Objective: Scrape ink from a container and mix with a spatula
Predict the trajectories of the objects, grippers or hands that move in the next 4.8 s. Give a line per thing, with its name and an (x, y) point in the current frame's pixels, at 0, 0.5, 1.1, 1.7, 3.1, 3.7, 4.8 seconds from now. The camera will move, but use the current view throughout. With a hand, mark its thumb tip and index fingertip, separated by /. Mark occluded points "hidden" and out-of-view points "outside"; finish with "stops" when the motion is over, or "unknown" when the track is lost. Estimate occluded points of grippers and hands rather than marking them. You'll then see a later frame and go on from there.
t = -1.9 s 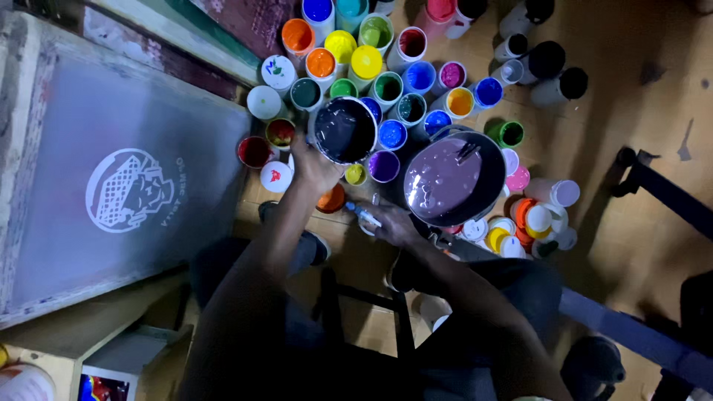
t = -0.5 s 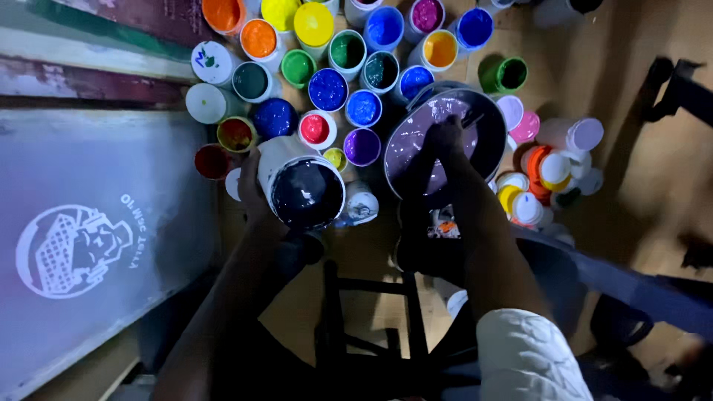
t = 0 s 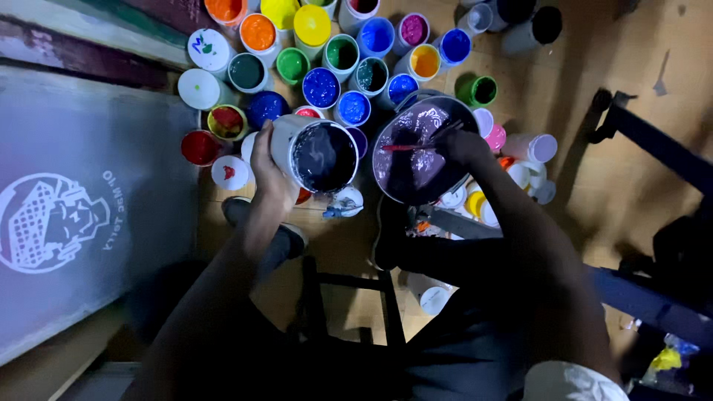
white jar of black ink: (314, 153) (315, 143) (329, 130) (333, 143) (318, 197) (320, 215) (327, 224)
red-handled spatula: (412, 146) (439, 143) (481, 136) (354, 193) (355, 256) (335, 327) (326, 355)
left hand: (267, 124)/(281, 122) (264, 118)/(284, 118) (276, 101)/(309, 105) (287, 116)/(316, 133) (254, 182)/(283, 174) (249, 207)/(287, 192) (245, 196)/(295, 196)
right hand: (435, 150)/(439, 147) (455, 165)/(456, 159) (535, 160)/(539, 163) (421, 196)/(403, 188) (446, 285)/(430, 260) (422, 362)/(417, 338) (400, 385)/(396, 359)

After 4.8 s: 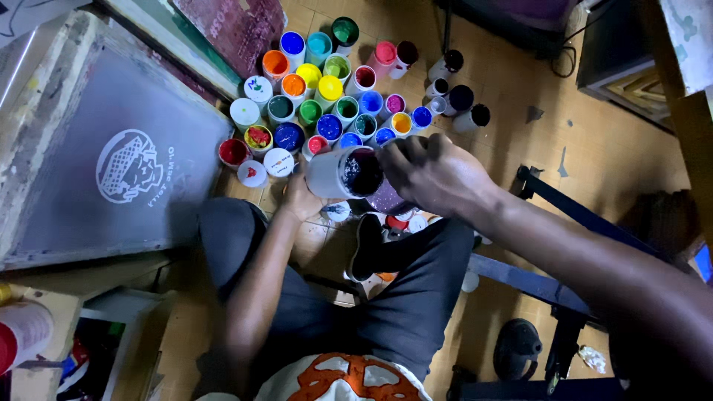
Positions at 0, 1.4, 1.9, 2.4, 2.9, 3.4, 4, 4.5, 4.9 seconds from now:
red-handled spatula: (371, 154) (377, 139) (383, 145) (373, 149) (391, 166) (380, 157) (392, 163) (372, 158) (386, 150)
left hand: (300, 146)/(328, 154) (304, 153)/(326, 156) (305, 156)/(319, 142) (306, 151)/(325, 145) (303, 152)/(320, 138) (317, 152)/(346, 159) (307, 164)/(318, 132) (311, 145)/(343, 149) (303, 146)/(320, 138)
right hand: (401, 163)/(399, 160) (427, 153)/(424, 153) (422, 175)/(425, 177) (414, 171)/(417, 170) (424, 184)/(428, 189) (419, 180)/(419, 179) (428, 183)/(431, 185) (419, 181)/(416, 182) (432, 185)/(430, 177)

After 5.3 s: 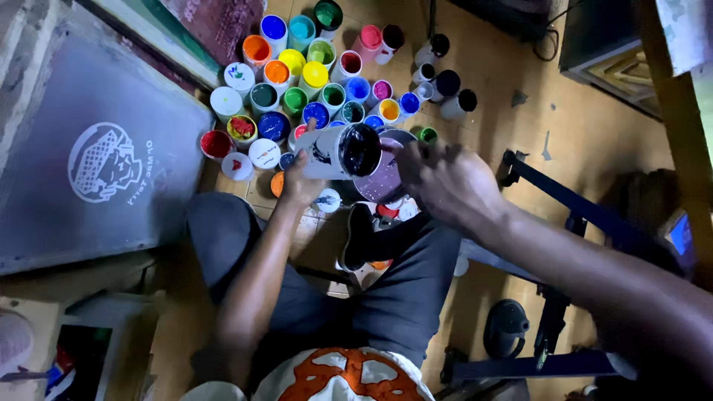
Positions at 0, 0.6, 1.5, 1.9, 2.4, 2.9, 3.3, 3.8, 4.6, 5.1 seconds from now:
white jar of black ink: (340, 151) (341, 156) (347, 159) (345, 154) (347, 161) (346, 169) (349, 166) (344, 164) stops
left hand: (302, 139)/(317, 130) (304, 138)/(325, 133) (311, 142)/(327, 139) (309, 150)/(324, 136) (311, 139)/(328, 137) (318, 141)/(331, 133) (309, 141)/(331, 136) (312, 141)/(329, 134) (301, 146)/(318, 129) (307, 142)/(326, 130)
right hand: (420, 180)/(427, 179) (421, 172)/(424, 176) (425, 167)/(429, 170) (439, 167)/(430, 163) (432, 173)/(431, 168) (419, 188)/(423, 186) (421, 176)/(421, 173) (411, 176)/(402, 163) (414, 184)/(405, 174) (413, 180)/(409, 169)

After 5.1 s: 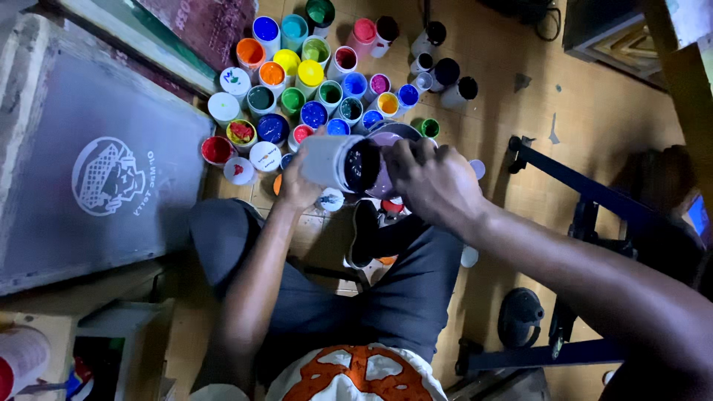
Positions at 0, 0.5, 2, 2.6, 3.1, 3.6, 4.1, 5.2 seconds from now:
red-handled spatula: (379, 148) (352, 169) (360, 157) (360, 177) (368, 175) (367, 175) (363, 168) (377, 152)
left hand: (301, 144)/(320, 130) (299, 141)/(317, 134) (303, 140)/(325, 140) (316, 147)/(346, 155) (314, 148)/(333, 149) stops
right hand: (406, 177)/(402, 166) (380, 196)/(394, 196) (383, 174)/(386, 168) (378, 196)/(379, 191) (388, 195)/(397, 201) (384, 196)/(388, 196) (378, 196)/(384, 196) (404, 174)/(403, 170)

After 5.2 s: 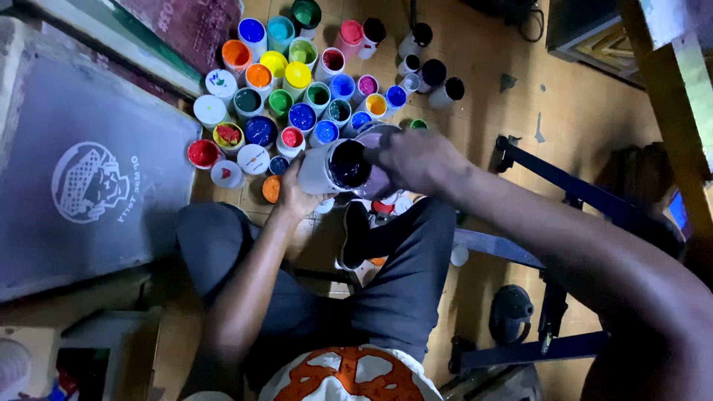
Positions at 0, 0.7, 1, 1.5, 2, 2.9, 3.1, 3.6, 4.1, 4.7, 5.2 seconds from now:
white jar of black ink: (334, 167) (332, 171) (327, 164) (326, 164) (334, 162) (334, 163) (335, 159) (328, 153) (338, 162) (338, 159) (343, 165)
red-handled spatula: (364, 155) (355, 178) (357, 157) (351, 156) (355, 147) (362, 164) (356, 150) (356, 142) (362, 145) (369, 150) (366, 150)
left hand: (303, 151)/(323, 156) (300, 149)/(317, 151) (292, 143)/(311, 142) (291, 139)/(310, 136) (298, 144)/(319, 141) (301, 145)/(317, 145) (301, 145)/(319, 147) (293, 137)/(312, 136) (306, 140)/(319, 142) (304, 139)/(323, 144) (309, 141)/(327, 142)
right hand: (392, 176)/(391, 172) (364, 197)/(367, 192) (376, 185)/(385, 188) (365, 178)/(371, 184) (364, 165)/(364, 166) (372, 182)/(374, 179) (377, 168)/(371, 159) (363, 144)/(364, 142) (371, 155)/(377, 159) (377, 162)/(380, 163) (383, 174)/(389, 173)

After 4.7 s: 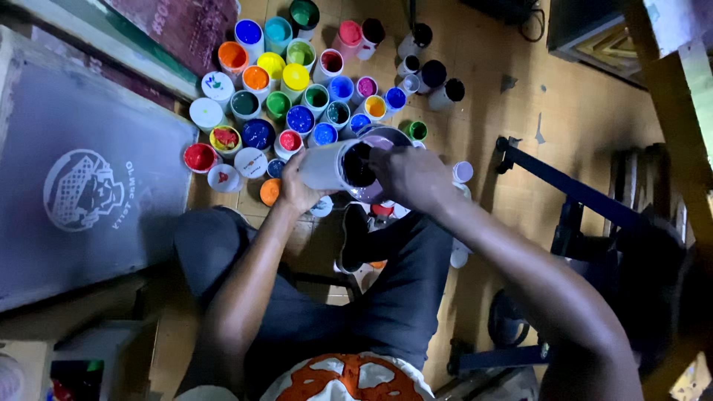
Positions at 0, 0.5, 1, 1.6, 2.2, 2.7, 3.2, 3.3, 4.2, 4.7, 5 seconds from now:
white jar of black ink: (336, 166) (341, 172) (337, 172) (343, 175) (340, 163) (340, 162) (337, 164) (341, 165) (340, 168) (345, 176) (352, 171)
red-handled spatula: (368, 160) (364, 162) (373, 159) (372, 169) (368, 167) (377, 159) (377, 163) (382, 168) (382, 162) (382, 172) (385, 181)
left hand: (302, 145)/(321, 150) (307, 149)/(325, 149) (306, 144)/(328, 142) (309, 145)/(330, 149) (300, 143)/(323, 148) (304, 139)/(330, 146) (297, 142)/(322, 144) (300, 143)/(324, 144) (300, 142)/(325, 142) (305, 150)/(332, 149) (317, 155)/(333, 156)
right hand: (376, 173)/(379, 173) (382, 186)/(389, 185) (378, 159)/(377, 161) (382, 184)/(383, 185) (380, 196)/(381, 189) (391, 173)/(389, 174) (387, 171)/(391, 174) (381, 188)/(390, 185) (395, 161)/(389, 155) (394, 169)/(388, 165) (394, 197)/(390, 192)

